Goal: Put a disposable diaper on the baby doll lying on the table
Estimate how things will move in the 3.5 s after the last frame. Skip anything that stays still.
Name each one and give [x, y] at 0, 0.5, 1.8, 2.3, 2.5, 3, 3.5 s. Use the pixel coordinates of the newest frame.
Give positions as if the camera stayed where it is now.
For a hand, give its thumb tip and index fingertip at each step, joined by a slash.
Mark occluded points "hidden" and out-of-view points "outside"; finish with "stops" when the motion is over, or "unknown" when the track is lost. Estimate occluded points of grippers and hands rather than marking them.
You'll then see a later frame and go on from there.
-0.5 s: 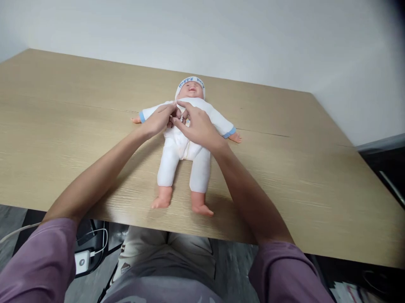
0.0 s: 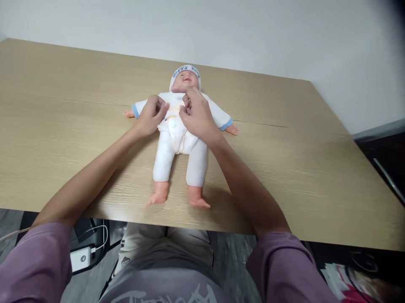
white disposable diaper: [180, 130] [185, 135] [184, 134] [184, 135] [185, 135] [183, 131] [189, 138]
left hand: [171, 99]/[163, 107] [182, 159]/[174, 161] [179, 149]/[163, 143] [182, 151]/[175, 145] [182, 146]/[175, 143] [159, 128]/[146, 115] [166, 120]/[151, 111]
right hand: [172, 103]/[171, 91] [189, 168]/[189, 165] [192, 151]/[203, 144] [190, 147]/[193, 154] [191, 148]/[196, 154] [222, 137]/[223, 131] [213, 116]/[213, 110]

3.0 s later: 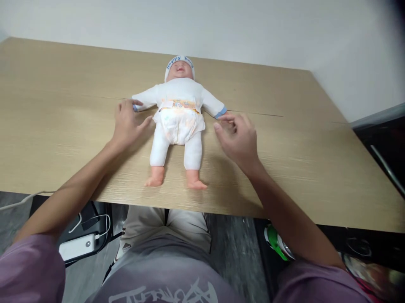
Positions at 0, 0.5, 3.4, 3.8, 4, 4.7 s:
baby doll in white outfit: [179, 104] [183, 110] [176, 240] [174, 240] [173, 256] [178, 272]
white disposable diaper: [179, 121] [186, 128] [195, 255] [195, 255] [195, 255] [196, 259]
left hand: [155, 118]/[143, 106] [162, 110]/[148, 102] unknown
right hand: [215, 125]/[217, 120] [208, 106]/[208, 100] [186, 213]/[180, 200] [186, 211]/[177, 200] [187, 212]/[178, 201] [198, 217]/[195, 214]

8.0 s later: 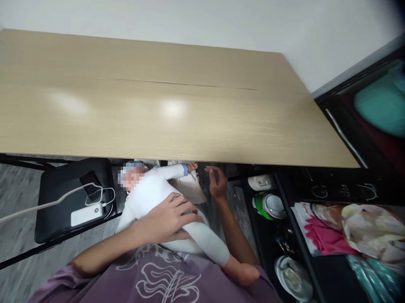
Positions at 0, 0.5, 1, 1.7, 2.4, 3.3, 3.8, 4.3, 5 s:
baby doll in white outfit: [162, 209] [160, 208] [169, 228] [178, 148] [170, 95] [169, 74] stops
white disposable diaper: [190, 187] [190, 187] [190, 187] [190, 187] [190, 187] [190, 187] [190, 187] [190, 187] [193, 223]
left hand: [197, 236]/[202, 219] [179, 229]/[188, 215] [130, 221]/[122, 198] [146, 133]/[141, 125] [149, 91]/[141, 82] [140, 81]/[135, 69] [136, 79]/[128, 66] [179, 193]/[175, 188] [191, 218]/[188, 194]
right hand: [211, 169]/[205, 168] [164, 177]/[158, 172] [174, 187]/[164, 171] [204, 134]/[210, 131] [191, 91]/[199, 88] [199, 82]/[204, 75] [198, 94]/[206, 76] [199, 170]/[200, 168] [204, 213]/[201, 200]

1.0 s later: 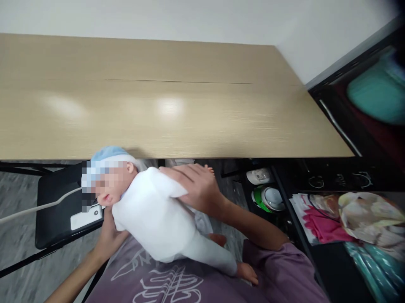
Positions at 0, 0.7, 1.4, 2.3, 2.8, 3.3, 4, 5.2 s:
baby doll in white outfit: [168, 227] [173, 146] [164, 93] [161, 72] stops
white disposable diaper: [202, 223] [202, 223] [202, 223] [202, 223] [202, 223] [202, 223] [193, 210] [163, 161]
left hand: [130, 222]/[120, 200] [141, 133]/[136, 125] [142, 91]/[134, 81] [133, 80]/[126, 68] [128, 78]/[119, 65] [177, 191]/[173, 186] [190, 216]/[186, 192] [161, 188]/[152, 174]
right hand: [171, 185]/[160, 170] [200, 131]/[205, 128] [185, 88]/[193, 85] [192, 79]/[197, 72] [192, 91]/[199, 72] [196, 168]/[197, 165] [202, 210]/[199, 197] [154, 160]/[152, 138]

